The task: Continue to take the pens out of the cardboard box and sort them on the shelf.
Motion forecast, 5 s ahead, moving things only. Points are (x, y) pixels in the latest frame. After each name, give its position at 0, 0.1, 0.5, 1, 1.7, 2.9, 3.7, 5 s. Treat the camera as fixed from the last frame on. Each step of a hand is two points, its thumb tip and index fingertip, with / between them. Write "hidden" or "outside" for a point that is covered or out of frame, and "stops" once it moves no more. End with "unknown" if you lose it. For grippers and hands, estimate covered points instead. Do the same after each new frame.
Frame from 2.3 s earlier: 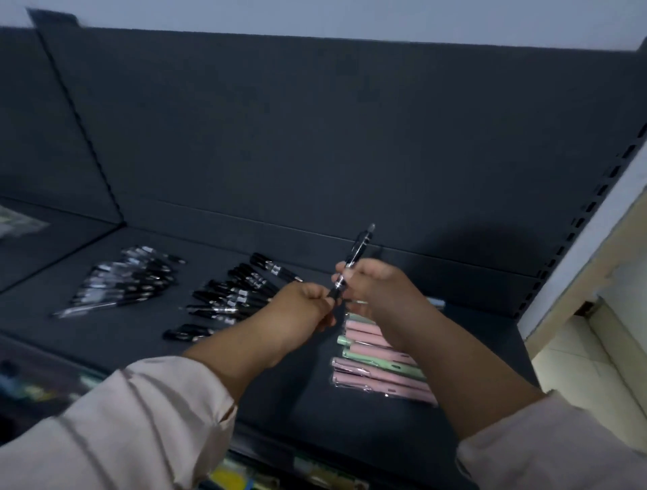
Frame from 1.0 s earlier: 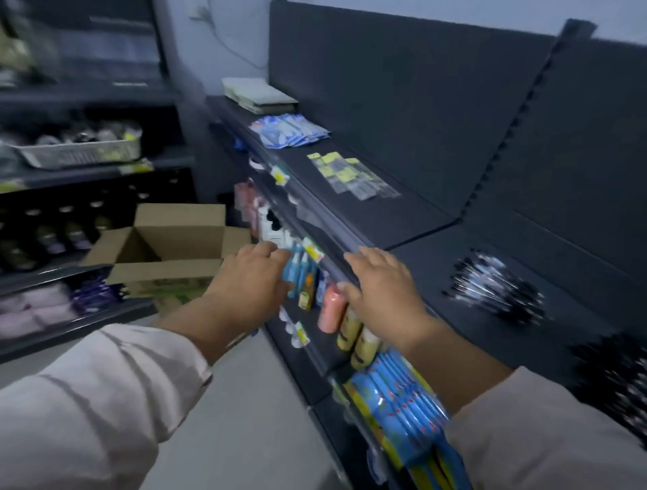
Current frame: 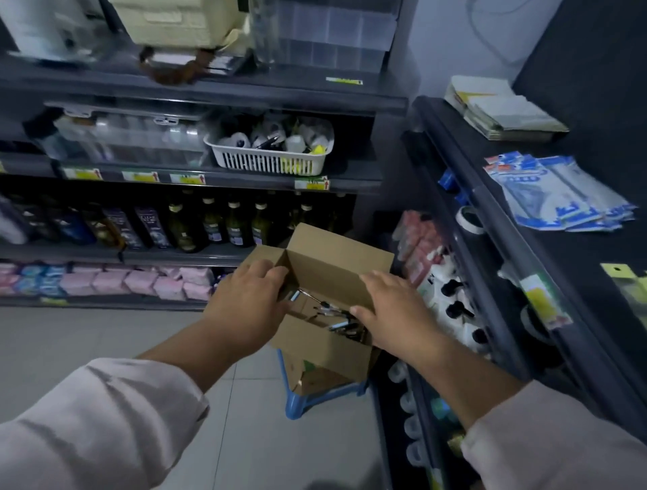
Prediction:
pair of pastel blue and green pens: (294, 296) (294, 296) (294, 296) (294, 296) (301, 301) (328, 232) outside hidden
bunch of clear pens with black grips: hidden hidden hidden (325, 305) (322, 309) (376, 267) outside hidden
left hand: (295, 294)/(287, 263) (290, 276)/(285, 249) (290, 271)/(288, 259) (298, 295)/(294, 282) (294, 304)/(295, 297) (348, 219)/(344, 223) outside unknown
right hand: (350, 302)/(360, 268) (340, 288)/(351, 257) (328, 293)/(337, 266) (325, 320)/(330, 298) (324, 310)/(324, 304) (361, 250)/(357, 244) outside unknown

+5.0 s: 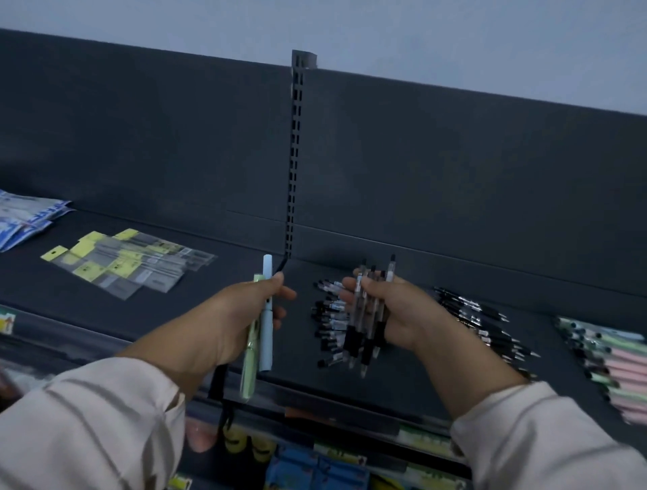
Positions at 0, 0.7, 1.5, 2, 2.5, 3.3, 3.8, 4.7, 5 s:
pair of pastel blue and green pens: (259, 323) (266, 305) (355, 277) (453, 294) (515, 307) outside outside outside hidden
bunch of clear pens with black grips: (368, 315) (335, 302) hidden hidden hidden hidden hidden hidden hidden
left hand: (284, 273)/(296, 298) (276, 268)/(293, 289) (350, 295)/(336, 286) (421, 302)/(410, 294) (477, 284)/(466, 298) (625, 300)/(634, 308) (598, 328)/(608, 323) (502, 344)/(478, 310) (363, 448)/(327, 393)
right hand: (361, 283)/(352, 277) (352, 302)/(338, 288) (354, 261)/(352, 264) (442, 294)/(445, 290) (514, 304)/(512, 305) outside outside (547, 328)/(518, 300) (429, 396)/(393, 353)

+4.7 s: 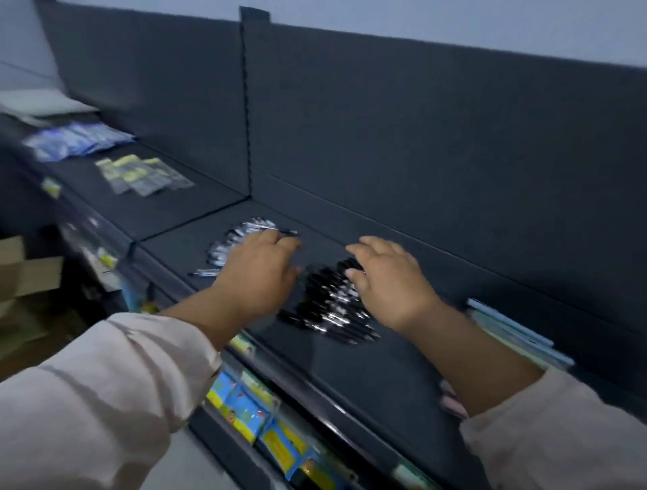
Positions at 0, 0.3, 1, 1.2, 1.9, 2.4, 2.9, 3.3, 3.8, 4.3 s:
left hand: (297, 265)/(298, 235) (94, 255)/(100, 223) outside outside outside outside outside outside outside outside
right hand: (347, 264)/(346, 239) (158, 247)/(163, 220) outside outside outside outside outside outside outside outside

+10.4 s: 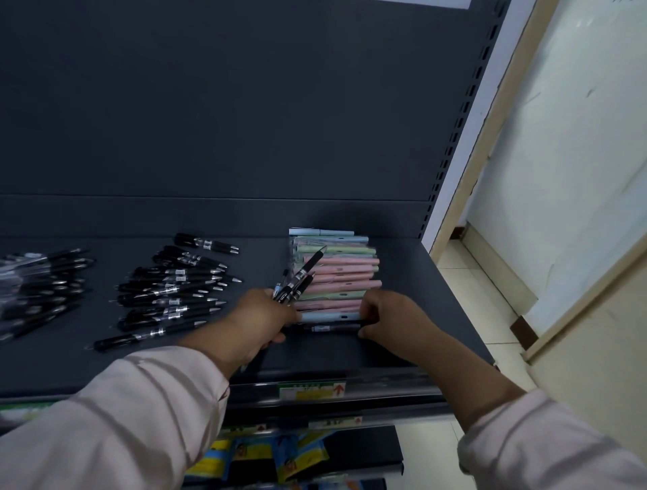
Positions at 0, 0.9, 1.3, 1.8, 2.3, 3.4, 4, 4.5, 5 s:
bunch of black pens: (293, 285) (296, 287) (292, 284) (296, 291) (305, 291) (249, 275) (79, 293) (101, 286) (211, 288)
clear pen with black grip: (332, 328) (332, 328) (332, 328) (332, 328) (332, 328) (332, 328) hidden hidden (308, 339)
pair of black retractable pens: hidden hidden hidden (332, 281) (330, 281) (316, 272) (186, 278) (168, 287) hidden
left hand: (300, 310)/(294, 304) (301, 319)/(294, 307) (305, 298)/(300, 299) (313, 296)/(309, 305) (309, 311)/(305, 311) (259, 271)/(269, 274) (90, 286)/(103, 284) (112, 285)/(121, 283) (226, 282)/(230, 286)
right hand: (359, 332)/(366, 319) (351, 313)/(352, 309) (337, 281)/(342, 279) (343, 261)/(339, 250) (339, 260)/(337, 260) (354, 266)/(345, 266) (225, 270)/(220, 268) (243, 270)/(237, 262) (337, 335)/(329, 327)

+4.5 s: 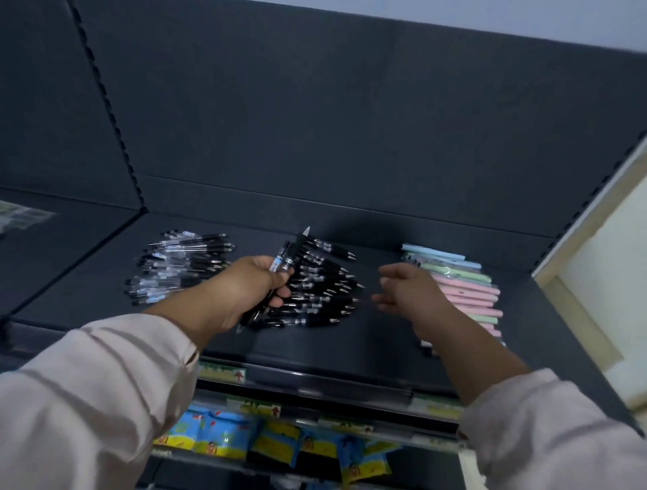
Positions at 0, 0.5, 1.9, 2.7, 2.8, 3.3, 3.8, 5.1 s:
bunch of black pens: (277, 275) (369, 293) (187, 270) (158, 254) (142, 234) (146, 258) hidden hidden
clear pen with black grip: hidden (453, 358) (270, 236) (156, 243) (141, 235) (131, 240) (145, 234) hidden
left hand: (285, 276)/(293, 275) (383, 291)/(384, 295) (169, 279)/(178, 283) (150, 260)/(157, 253) (147, 244)/(144, 237) (155, 258)/(141, 259) (112, 275)/(104, 260) unknown
right hand: (382, 280)/(377, 272) (463, 359)/(454, 350) (296, 251)/(284, 250) (200, 263)/(190, 255) (189, 253)/(178, 246) (176, 258)/(168, 251) (185, 247)/(174, 242) outside

